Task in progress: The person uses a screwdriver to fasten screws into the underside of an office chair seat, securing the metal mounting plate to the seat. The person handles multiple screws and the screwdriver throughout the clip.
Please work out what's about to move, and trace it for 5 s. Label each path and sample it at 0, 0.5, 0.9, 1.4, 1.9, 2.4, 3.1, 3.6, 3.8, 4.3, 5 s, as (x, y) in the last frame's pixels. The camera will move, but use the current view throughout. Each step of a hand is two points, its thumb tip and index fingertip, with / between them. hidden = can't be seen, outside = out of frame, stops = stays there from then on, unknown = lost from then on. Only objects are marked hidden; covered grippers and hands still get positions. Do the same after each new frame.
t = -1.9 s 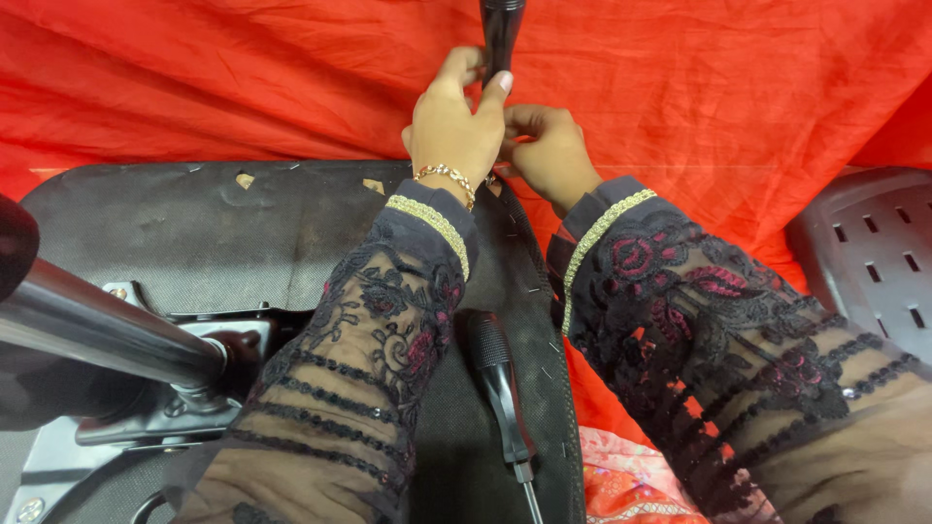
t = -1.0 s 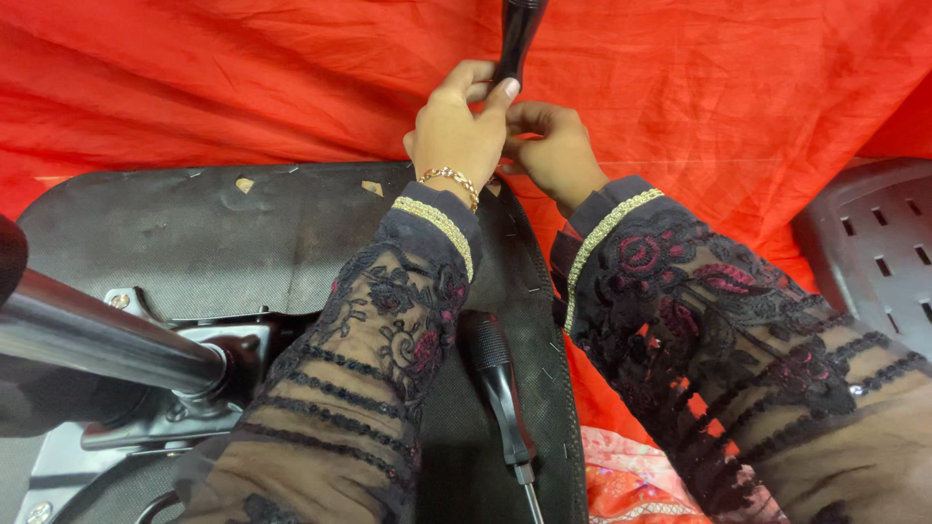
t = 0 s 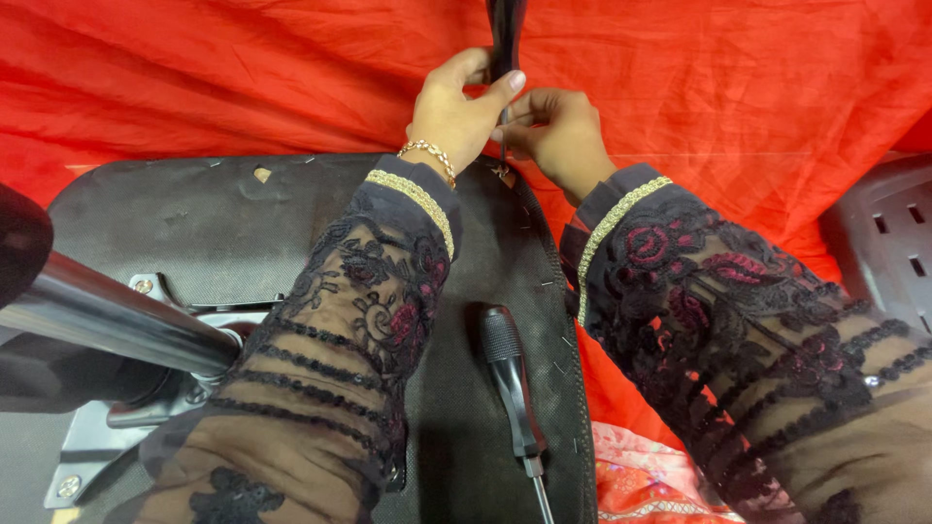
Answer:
left hand: (519, 74)/(508, 59) (532, 81)/(505, 62) (528, 65)/(497, 53) (522, 69)/(495, 57) (524, 71)/(486, 44) (521, 65)/(479, 54) (517, 77)/(493, 43) (481, 127)/(479, 103) (493, 186)/(489, 173) (489, 194)/(492, 173) (495, 201)/(497, 170)
right hand: (501, 133)/(504, 121) (505, 123)/(501, 117) (506, 112)/(501, 109) (503, 121)/(500, 116) (508, 120)/(502, 117) (504, 106)/(496, 102) (490, 112)/(486, 77) (499, 101)/(514, 68) (484, 105)/(495, 86) (493, 111)/(496, 90) (498, 117)/(490, 111)

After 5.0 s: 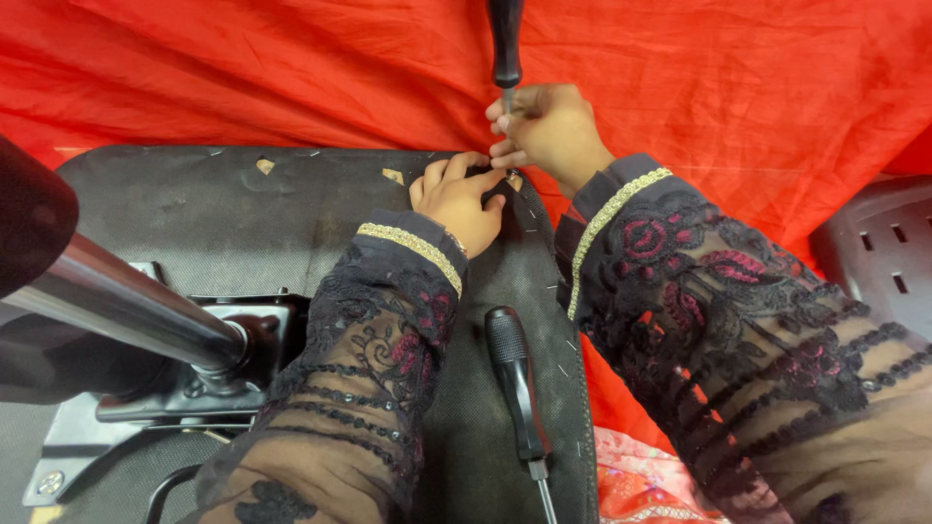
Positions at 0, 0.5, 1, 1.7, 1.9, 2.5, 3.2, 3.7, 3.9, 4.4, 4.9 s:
black-handled Phillips screwdriver: (507, 61) (531, 63) (514, 64) (562, 75) (560, 75) (518, 73) (544, 70) (531, 67) (524, 69) (516, 70) (503, 70)
left hand: (500, 204)/(503, 172) (500, 206)/(506, 174) (500, 205)/(504, 175) (496, 206)/(502, 174) (497, 206)/(502, 175) (497, 206)/(501, 174) (492, 192)/(495, 167) (554, 90)/(517, 53) (548, 84)/(520, 71) (536, 82)/(504, 56) (510, 80)/(495, 58)
right hand: (507, 118)/(499, 113) (501, 123)/(515, 112) (505, 127)/(503, 124) (524, 132)/(526, 115) (523, 137)/(518, 125) (502, 138)/(523, 138) (517, 136)/(508, 137) (514, 135)/(515, 129) (510, 141)/(511, 132) (514, 121)/(510, 123) (497, 130)/(503, 121)

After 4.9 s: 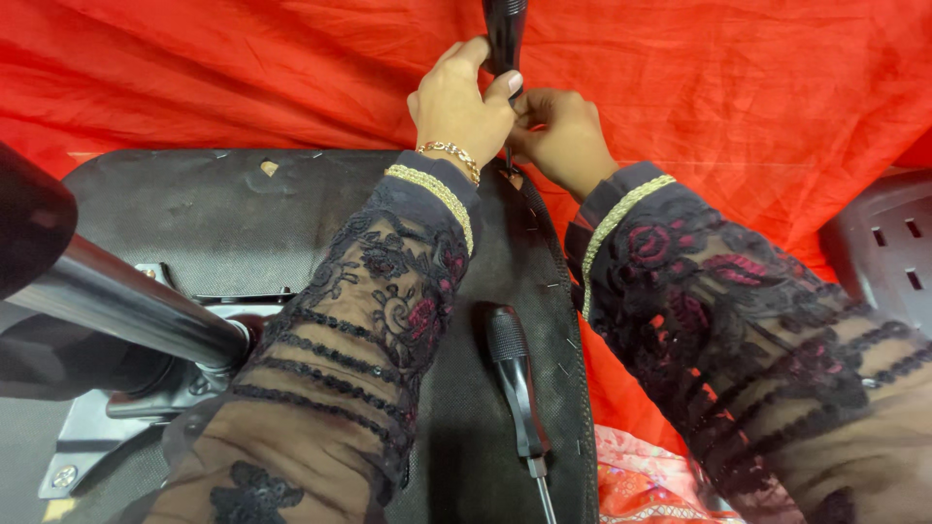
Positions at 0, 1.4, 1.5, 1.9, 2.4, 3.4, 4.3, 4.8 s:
black-handled Phillips screwdriver: (505, 67) (780, 208) (786, 242) (747, 364) (667, 451) (643, 446) (680, 248) (580, 180)
metal screw: (511, 172) (510, 221) stops
metal screw: hidden hidden hidden hidden outside outside (437, 282) (367, 213)
left hand: (513, 77)/(497, 54) (344, 358)/(355, 318) (335, 397)/(348, 352) outside/(316, 510) outside outside (445, 291)/(430, 282) (376, 219)/(362, 216)
right hand: (500, 128)/(505, 118) (750, 177)/(721, 190) (764, 208)/(727, 221) (722, 344)/(684, 342) (629, 441)/(595, 434) (589, 449)/(574, 439) (675, 238)/(657, 238) (573, 172)/(564, 174)

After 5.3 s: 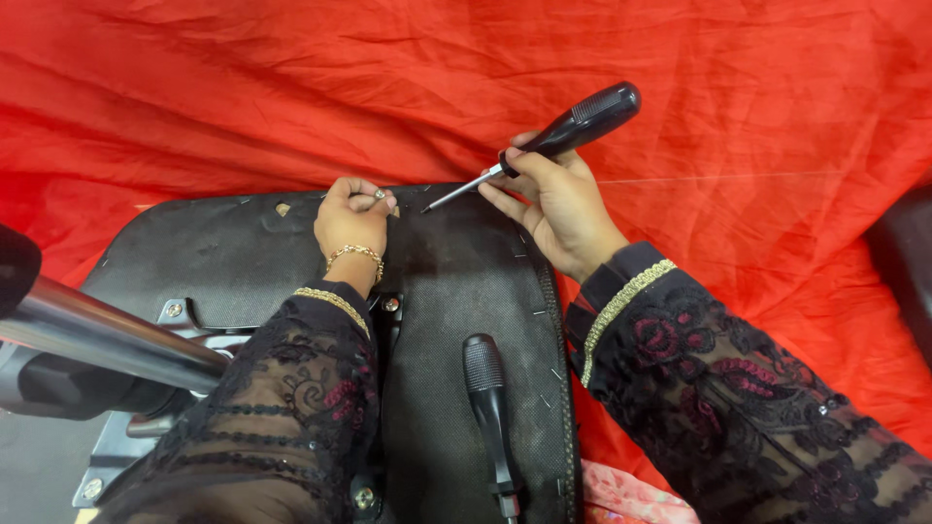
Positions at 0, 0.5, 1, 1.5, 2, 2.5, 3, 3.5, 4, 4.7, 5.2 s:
black-handled Phillips screwdriver: (532, 151) (522, 131) (469, 137) (454, 133) (439, 126) (425, 113) (404, 114) (409, 120) (406, 110) (435, 101) (430, 109)
metal screw: (380, 195) (394, 205) (396, 203) (398, 205) (401, 206) (407, 200) (411, 198) (410, 199) (409, 199) (412, 198) hidden
left hand: (389, 202)/(375, 199) (400, 208)/(389, 200) (402, 208)/(393, 196) (399, 210)/(397, 202) (410, 212)/(400, 202) (405, 209)/(409, 193) (417, 206)/(406, 197) (414, 207)/(403, 194) (417, 206)/(407, 197) (415, 206)/(406, 197) (408, 206)/(408, 199)
right hand: (514, 153)/(518, 141) (508, 128)/(514, 122) (453, 141)/(454, 126) (436, 141)/(438, 126) (417, 160)/(420, 118) (401, 140)/(412, 125) (401, 158)/(394, 136) (398, 165)/(407, 152) (402, 165)/(418, 169) (418, 159)/(415, 158) (406, 165)/(404, 146)

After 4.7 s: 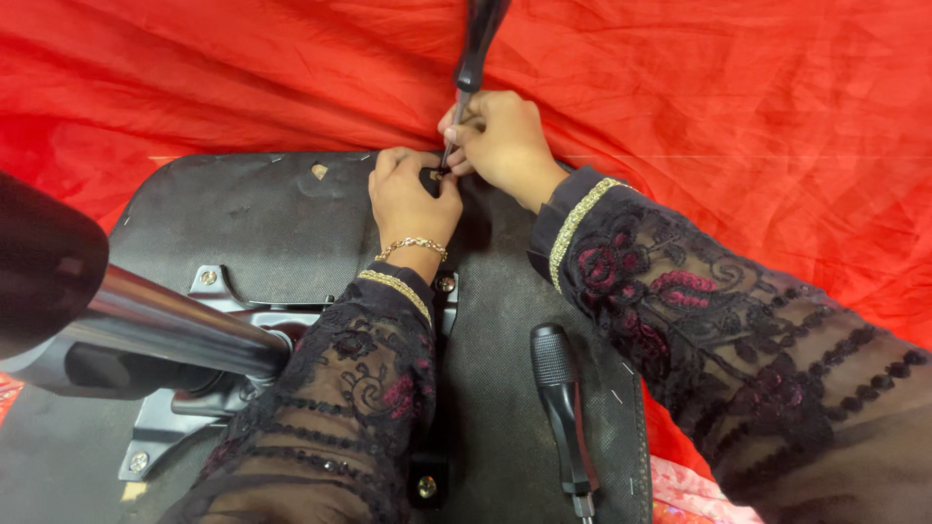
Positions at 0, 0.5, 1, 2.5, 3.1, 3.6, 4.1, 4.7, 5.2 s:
black-handled Phillips screwdriver: (472, 65) (466, 73) (470, 78) (485, 81) (481, 75) (506, 83) (492, 78) (474, 80) (495, 103)
right hand: (451, 128)/(448, 128) (439, 134)/(437, 113) (442, 134)/(443, 131) (443, 140)/(461, 136) (450, 133)/(449, 133) (454, 143)/(466, 145) (455, 138)/(449, 141) (435, 141)/(456, 147) (441, 154)/(444, 155)

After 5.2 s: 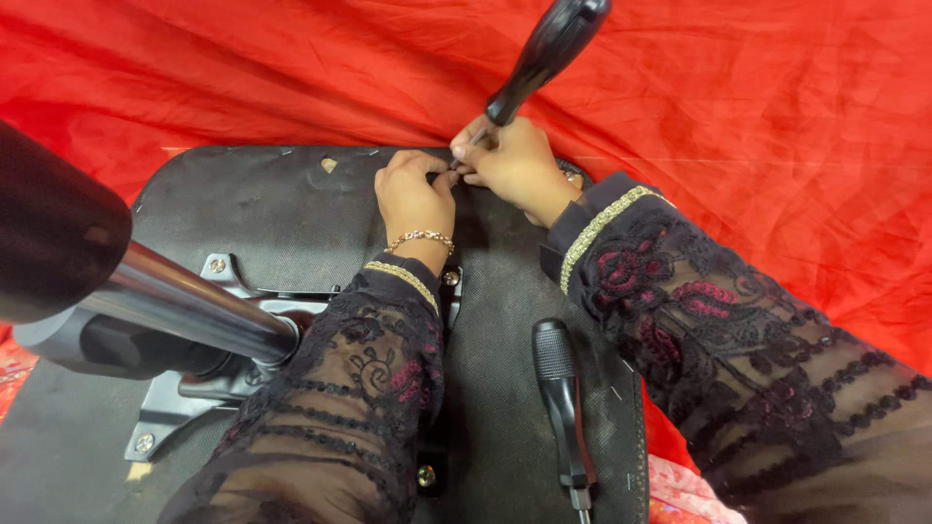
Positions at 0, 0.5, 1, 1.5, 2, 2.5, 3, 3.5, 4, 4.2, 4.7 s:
black-handled Phillips screwdriver: (510, 98) (567, 113) (583, 127) (554, 240) (530, 458) (498, 515) (483, 478) outside outside outside hidden
metal screw: (453, 169) (440, 188) stops
left hand: (450, 176)/(447, 170) (432, 191)/(442, 173) (411, 252)/(398, 218) (328, 415)/(338, 365) outside outside outside outside outside outside outside
right hand: (454, 147)/(457, 148) (485, 142)/(488, 154) (522, 198)/(510, 191) (507, 332)/(488, 321) outside outside outside outside outside unknown

